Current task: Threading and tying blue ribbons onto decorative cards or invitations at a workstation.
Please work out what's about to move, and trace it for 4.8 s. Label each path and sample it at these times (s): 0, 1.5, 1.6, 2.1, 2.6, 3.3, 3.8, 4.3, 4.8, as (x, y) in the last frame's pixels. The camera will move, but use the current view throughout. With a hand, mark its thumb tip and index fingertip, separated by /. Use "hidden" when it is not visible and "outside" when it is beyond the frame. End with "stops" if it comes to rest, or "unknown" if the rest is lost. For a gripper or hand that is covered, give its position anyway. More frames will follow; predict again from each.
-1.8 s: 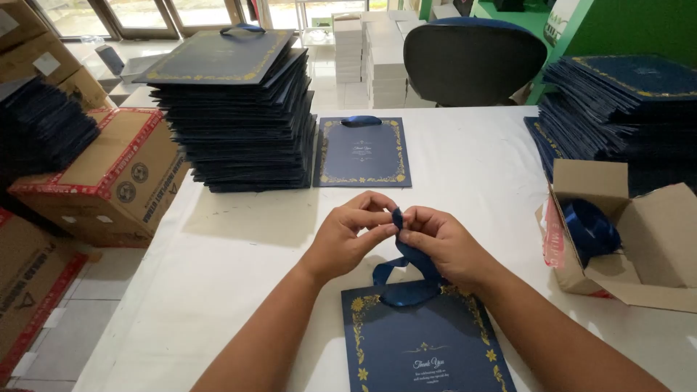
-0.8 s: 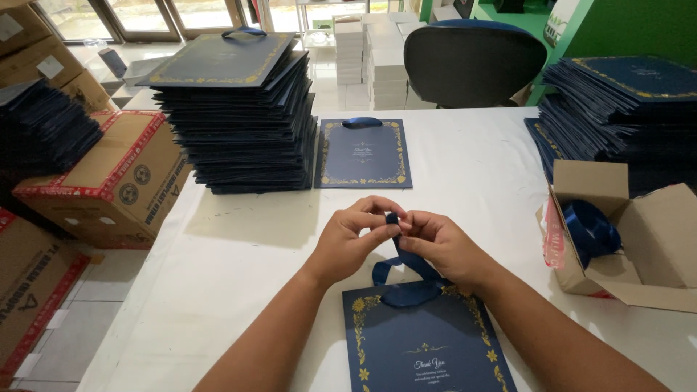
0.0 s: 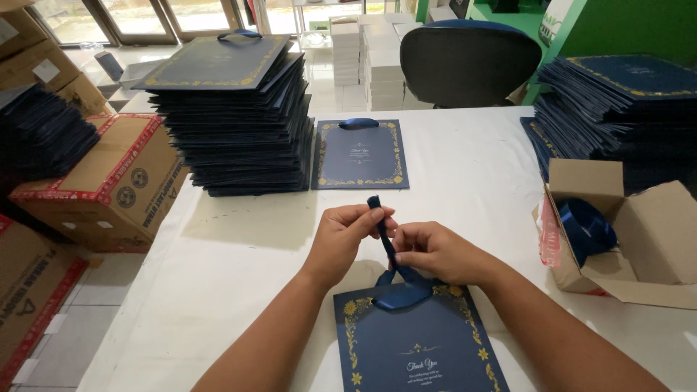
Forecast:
navy paper gift bag with gold border: (418, 358) (407, 348) (407, 348) (407, 346) (407, 335) (404, 323) (401, 324) (399, 329) (398, 332)
blue satin ribbon: (393, 264) (382, 256) (388, 255) (384, 254) (387, 250) (384, 241) (380, 250) (375, 253) (373, 256)
left hand: (384, 209)/(394, 208) (360, 194)/(372, 190) (365, 195)/(376, 193) (357, 194)/(368, 190) (373, 198)/(380, 195) (372, 228)/(359, 185) (375, 244)/(381, 199) (369, 251)/(379, 211) (363, 259)/(379, 216)
right hand: (397, 258)/(396, 260) (382, 245)/(379, 239) (377, 251)/(382, 241) (390, 247)/(383, 249) (387, 238)/(388, 258) (381, 241)/(391, 251) (387, 244)/(396, 268) (373, 250)/(379, 259) (381, 251)/(386, 267)

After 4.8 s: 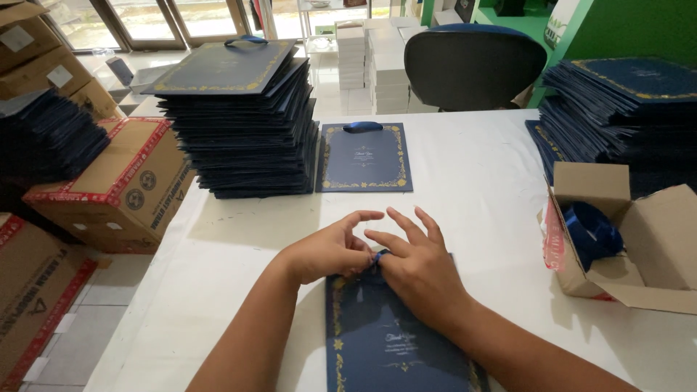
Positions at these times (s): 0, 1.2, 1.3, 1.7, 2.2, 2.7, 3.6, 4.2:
blue satin ribbon: (378, 258) (387, 243) (388, 244) (389, 244) (392, 253) (389, 253) (397, 262) (394, 251)
left hand: (368, 261)/(384, 219) (383, 242)/(402, 200) (385, 244)/(401, 201) (384, 240)/(395, 199) (391, 238)/(396, 203) (392, 235)/(396, 203) (407, 234)/(410, 198) (401, 225)/(401, 220)
right hand: (386, 254)/(392, 269) (399, 243)/(399, 250) (399, 241)/(400, 249) (400, 241)/(402, 251) (401, 233)/(403, 247) (400, 236)/(403, 246) (395, 239)/(398, 228) (405, 235)/(402, 230)

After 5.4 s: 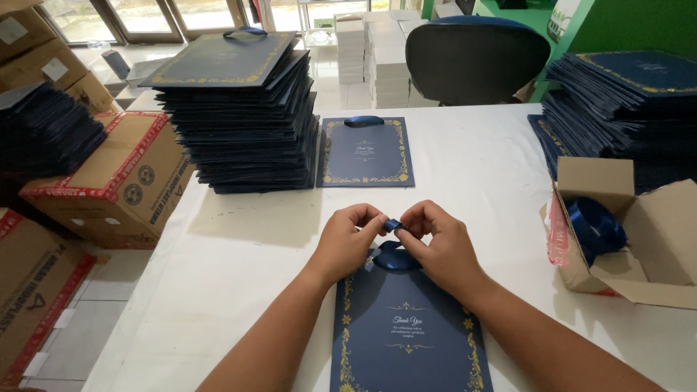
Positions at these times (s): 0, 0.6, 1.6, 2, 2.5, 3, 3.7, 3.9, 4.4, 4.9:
right hand: (400, 234)/(401, 225) (401, 227)/(396, 222) (402, 228)/(398, 226) (408, 234)/(402, 230) (397, 234)/(395, 231) (401, 227)/(398, 224) stops

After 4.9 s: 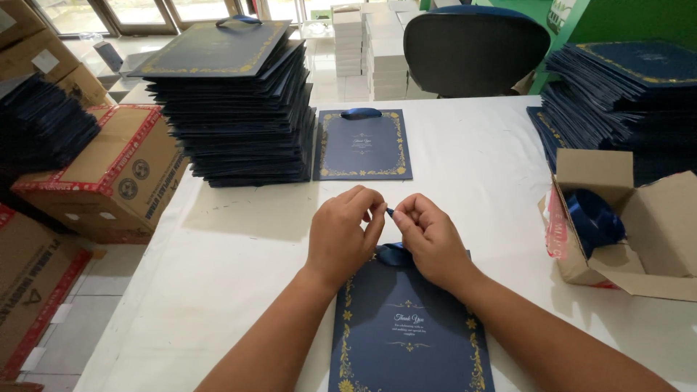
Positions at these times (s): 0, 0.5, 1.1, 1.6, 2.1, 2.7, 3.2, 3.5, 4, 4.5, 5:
navy paper gift bag with gold border: (409, 319) (409, 319) (409, 319) (409, 319) (409, 319) (393, 319) (396, 319) (396, 320) (403, 332) (456, 317) (457, 323)
blue satin ribbon: (393, 247) (395, 242) (394, 230) (392, 229) (387, 239) (387, 243) (389, 243) (390, 244) (417, 222) (486, 280) (440, 331)
left hand: (383, 204)/(384, 209) (385, 205)/(395, 179) (399, 228)/(403, 201) (401, 236)/(398, 182) (388, 222)/(385, 228) (391, 221)/(386, 221) (392, 217)/(395, 223) (394, 219)/(398, 222) (364, 252)/(359, 252) (390, 352)/(389, 361) (409, 370)/(401, 353)
right hand: (398, 213)/(394, 222) (398, 210)/(397, 211) (385, 234)/(399, 218) (405, 226)/(410, 226) (404, 224)/(402, 224) (404, 221)/(404, 215) (411, 216)/(407, 216) (395, 230)/(395, 218) (425, 187)/(445, 157) (602, 311)/(510, 244) outside/(465, 327)

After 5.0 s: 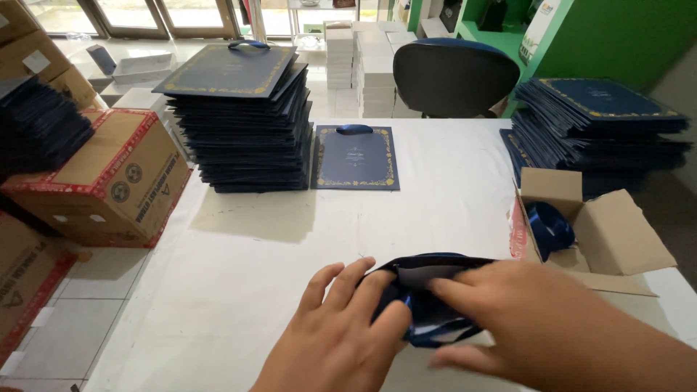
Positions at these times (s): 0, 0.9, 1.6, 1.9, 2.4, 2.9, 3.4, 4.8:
navy paper gift bag with gold border: (433, 303) (423, 232) (391, 110) (356, 144) (354, 154) stops
blue satin ribbon: (419, 307) hidden (368, 78) (354, 116) (348, 124) stops
navy paper gift bag with gold border: (604, 98) (604, 98) (604, 98) (604, 98) (604, 98) (604, 98) (604, 98) (587, 52)
left hand: (395, 333)/(389, 321) (344, 195)/(352, 181) (359, 211)/(357, 225) (357, 212)/(356, 227) (360, 218)/(357, 232) (362, 219)/(350, 233) (363, 221)/(348, 232) (342, 204)/(337, 222)
right hand: (431, 367)/(440, 305) (508, 299)/(504, 303) (409, 120)/(409, 136) (379, 154)/(362, 185) (337, 156)/(361, 128) (319, 157)/(331, 128) (322, 140)/(338, 98) (633, 101)/(663, 124)

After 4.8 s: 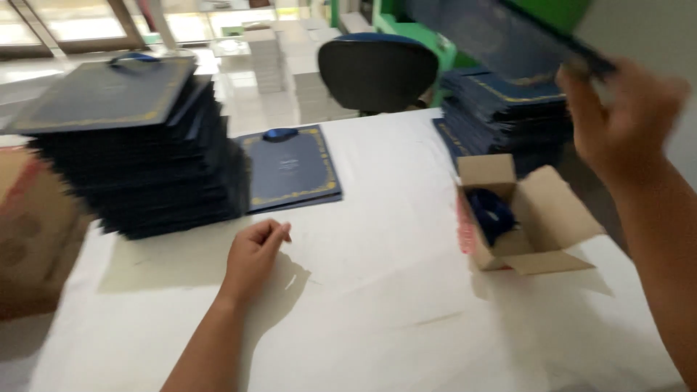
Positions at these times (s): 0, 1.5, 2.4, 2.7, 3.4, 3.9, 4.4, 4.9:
navy paper gift bag with gold border: (506, 33) (361, 318) stops
blue satin ribbon: hidden (499, 197) (345, 295) (333, 252) (351, 255) (412, 248) (412, 230) (404, 234)
left hand: (286, 226)/(284, 248) (322, 255)/(321, 238) (359, 322)/(350, 227) (321, 253)/(327, 259) (334, 253)/(325, 271) (348, 270)/(345, 277) (342, 275)/(347, 275) (336, 250)/(333, 262)
right hand: (557, 78)/(587, 99) (511, 196)/(509, 192) (370, 295)/(370, 297) (410, 212)/(413, 203) (365, 234)/(379, 215) (335, 270)/(332, 230) (341, 269)/(329, 231) (339, 264)/(338, 257)

